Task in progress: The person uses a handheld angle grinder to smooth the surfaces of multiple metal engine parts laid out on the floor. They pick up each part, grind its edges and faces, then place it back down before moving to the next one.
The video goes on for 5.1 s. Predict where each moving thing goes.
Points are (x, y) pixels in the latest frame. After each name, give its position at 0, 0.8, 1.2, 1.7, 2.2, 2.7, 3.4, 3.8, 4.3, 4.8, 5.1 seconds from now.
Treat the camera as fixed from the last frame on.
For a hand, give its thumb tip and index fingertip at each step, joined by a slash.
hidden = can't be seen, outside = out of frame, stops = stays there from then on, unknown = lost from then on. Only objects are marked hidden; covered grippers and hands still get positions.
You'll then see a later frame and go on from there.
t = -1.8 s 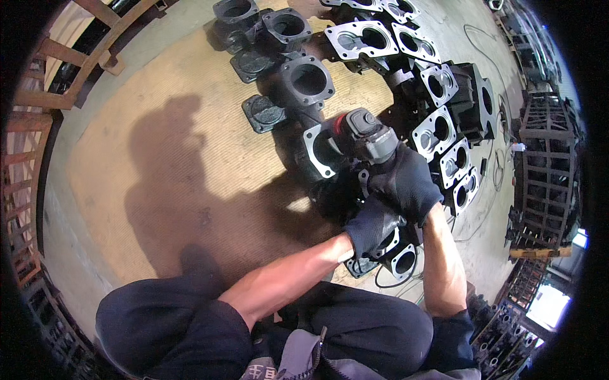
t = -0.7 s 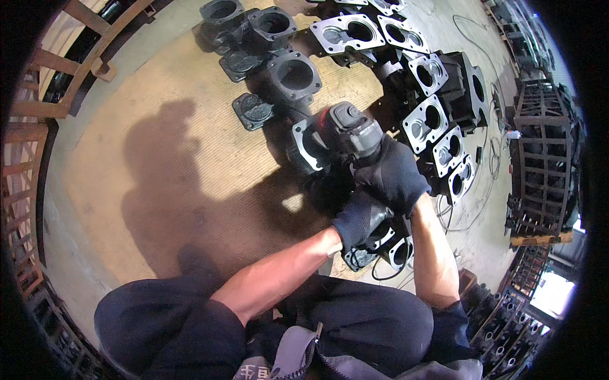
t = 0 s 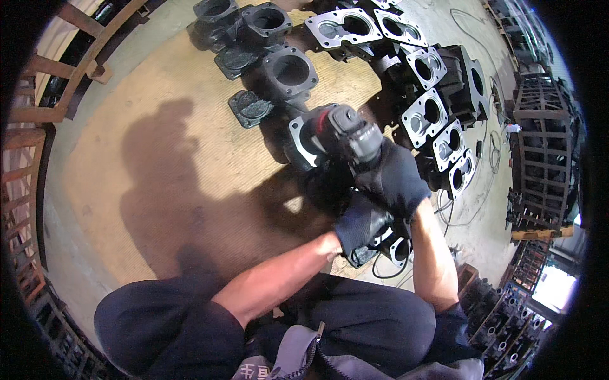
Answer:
grey angle grinder with red wheel: (362, 144) (358, 191) (359, 190) (414, 101) (364, 68) (341, 117) (322, 102) (344, 123) (325, 90) (323, 74) (320, 88)
left hand: (390, 213)/(395, 199) (389, 255)/(392, 241) (388, 255)/(392, 236) (435, 185)/(436, 175) (407, 151)/(405, 142) (378, 193)/(383, 188) (366, 185)/(372, 181) (385, 188)/(390, 178) (370, 164)/(377, 160) (364, 156)/(369, 154) (368, 167)/(375, 160)
right hand: (358, 173)/(366, 150) (351, 224)/(365, 195) (352, 224)/(367, 192) (409, 137)/(413, 115) (369, 112)/(368, 96) (342, 139)/(352, 115) (326, 124)/(339, 102) (337, 145)/(355, 120) (326, 112)/(335, 90) (325, 97)/(334, 78) (328, 114)/(338, 92)

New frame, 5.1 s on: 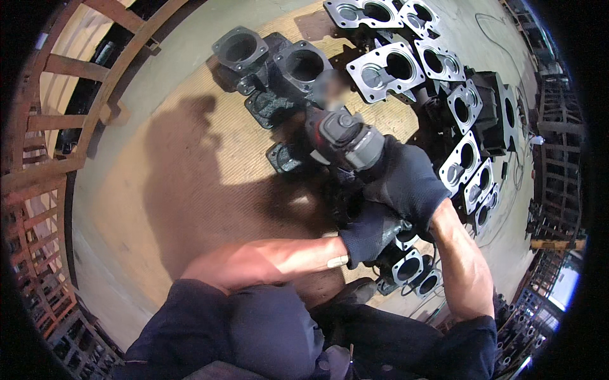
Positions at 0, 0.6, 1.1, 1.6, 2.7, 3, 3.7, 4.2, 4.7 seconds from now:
grey angle grinder with red wheel: (361, 148) (391, 160) (379, 132) (387, 156) (371, 195) (391, 186) (371, 196) (406, 193) (341, 158)
left hand: (403, 230)/(409, 218) (417, 234)/(420, 229) (411, 212)/(412, 204) (413, 232)/(416, 226) (397, 267)/(400, 256) (410, 259)/(412, 251) (400, 262)/(404, 254) (416, 259)/(418, 253) (391, 238)/(399, 225)
right hand: (370, 186)/(379, 156) (389, 190)/(395, 164) (382, 165)/(389, 144) (386, 187)/(396, 166) (372, 227)/(382, 196) (382, 215)/(391, 191) (370, 227)/(380, 199) (390, 224)/(407, 196) (351, 190)/(362, 163)

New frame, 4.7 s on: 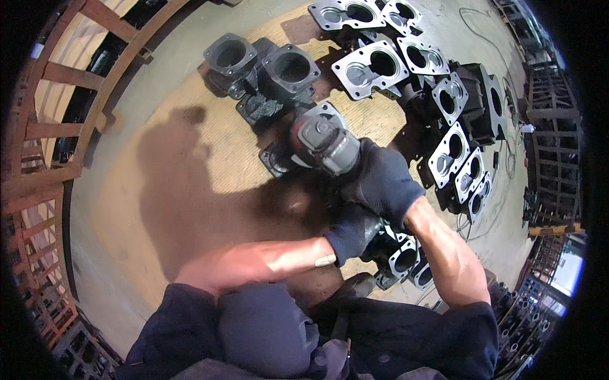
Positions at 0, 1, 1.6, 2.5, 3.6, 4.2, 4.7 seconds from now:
grey angle grinder with red wheel: (336, 152) (366, 134) (473, 87) (496, 137) (374, 82) (341, 106) (343, 114)
left hand: (389, 229)/(396, 217) (392, 212)/(399, 204) (471, 182)/(479, 166) (471, 196)/(476, 183) (409, 182)/(416, 170) (396, 192)/(402, 190) (395, 197)/(401, 188)
right hand: (347, 183)/(357, 156) (373, 168)/(381, 149) (471, 124)/(471, 112) (393, 296)/(393, 285) (363, 118)/(368, 101) (337, 130)/(349, 113) (344, 140)/(354, 117)

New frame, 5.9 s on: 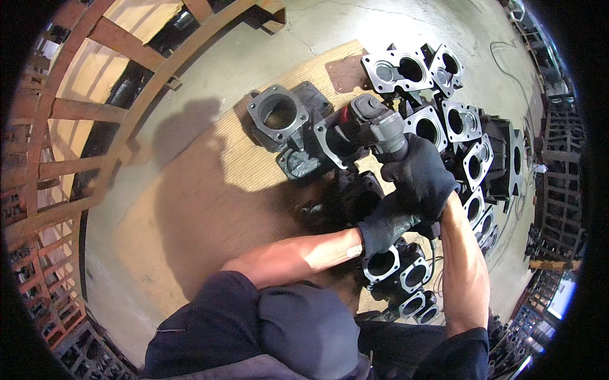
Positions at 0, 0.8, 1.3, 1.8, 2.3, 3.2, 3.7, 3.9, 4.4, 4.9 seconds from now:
grey angle grinder with red wheel: (385, 133) (371, 146) (370, 146) (373, 132) (376, 143) (388, 178) (392, 176) (386, 189) (395, 179) (390, 184)
left hand: (426, 220)/(427, 209) (412, 226)/(417, 213) (412, 229)/(416, 218) (415, 219)/(419, 216) (421, 225)/(424, 217) (415, 259)/(416, 258) (417, 262)/(416, 260) (413, 265)/(413, 264) (414, 262)/(419, 255) (412, 267)/(417, 258)
right hand: (385, 170)/(392, 154) (374, 183)/(382, 161) (377, 185)/(383, 163) (380, 171)/(385, 153) (382, 179)/(388, 162) (390, 216)/(397, 197) (391, 214)/(399, 196) (384, 224)/(391, 203) (389, 214)/(397, 196) (386, 224)/(395, 202)

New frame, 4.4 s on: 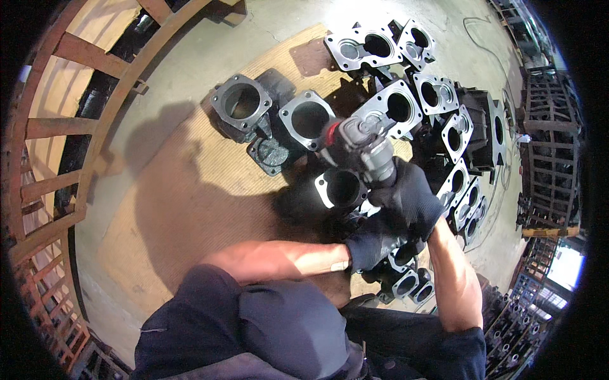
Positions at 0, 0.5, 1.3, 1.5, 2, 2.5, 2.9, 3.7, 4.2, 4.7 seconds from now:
grey angle grinder with red wheel: (373, 157) (369, 162) (370, 183) (370, 168) (369, 153) (335, 158) (320, 119) (299, 140) (282, 130) (273, 122)
left hand: (403, 241)/(408, 233) (401, 246)/(406, 237) (400, 260)/(405, 243) (405, 247)/(411, 241) (410, 220)/(416, 210) (388, 231)/(396, 221) (377, 197)/(384, 179) (373, 214)/(379, 201) (357, 202)/(361, 194) (357, 189)/(359, 178)
right hand: (369, 193)/(376, 175) (367, 204)/(375, 180) (368, 219)/(379, 195) (372, 204)/(380, 183) (369, 183)/(377, 162) (340, 195)/(350, 165) (324, 153)/(333, 126) (317, 173)/(319, 140) (296, 162)/(297, 132) (292, 155)/(292, 128)

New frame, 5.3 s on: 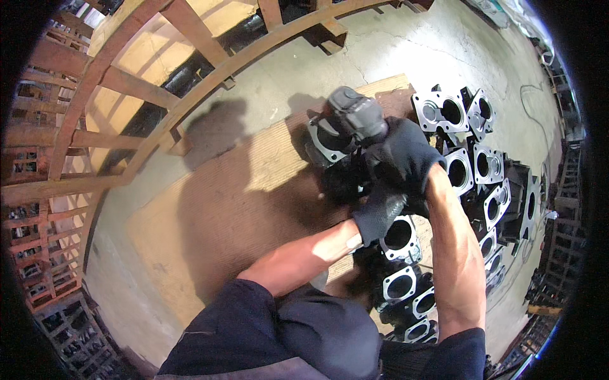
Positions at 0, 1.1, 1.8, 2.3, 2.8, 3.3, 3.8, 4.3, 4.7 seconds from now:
grey angle grinder with red wheel: (364, 120) (353, 132) (363, 178) (372, 169) (360, 172) (349, 181) (368, 149) (399, 182) (526, 255)
left hand: (396, 201)/(403, 196) (394, 207)/(400, 193) (401, 252)/(405, 240) (401, 250)/(405, 236) (390, 254)/(399, 238) (388, 258)/(390, 248) (398, 225)/(403, 213) (418, 268)/(431, 255) (479, 323)/(491, 311)
right hand: (364, 155)/(369, 140) (360, 163)/(366, 150) (368, 213)/(379, 192) (371, 203)/(377, 185) (365, 210)/(376, 189) (354, 217)/(367, 192) (369, 178)/(375, 167) (398, 230)/(407, 203) (504, 299)/(522, 263)

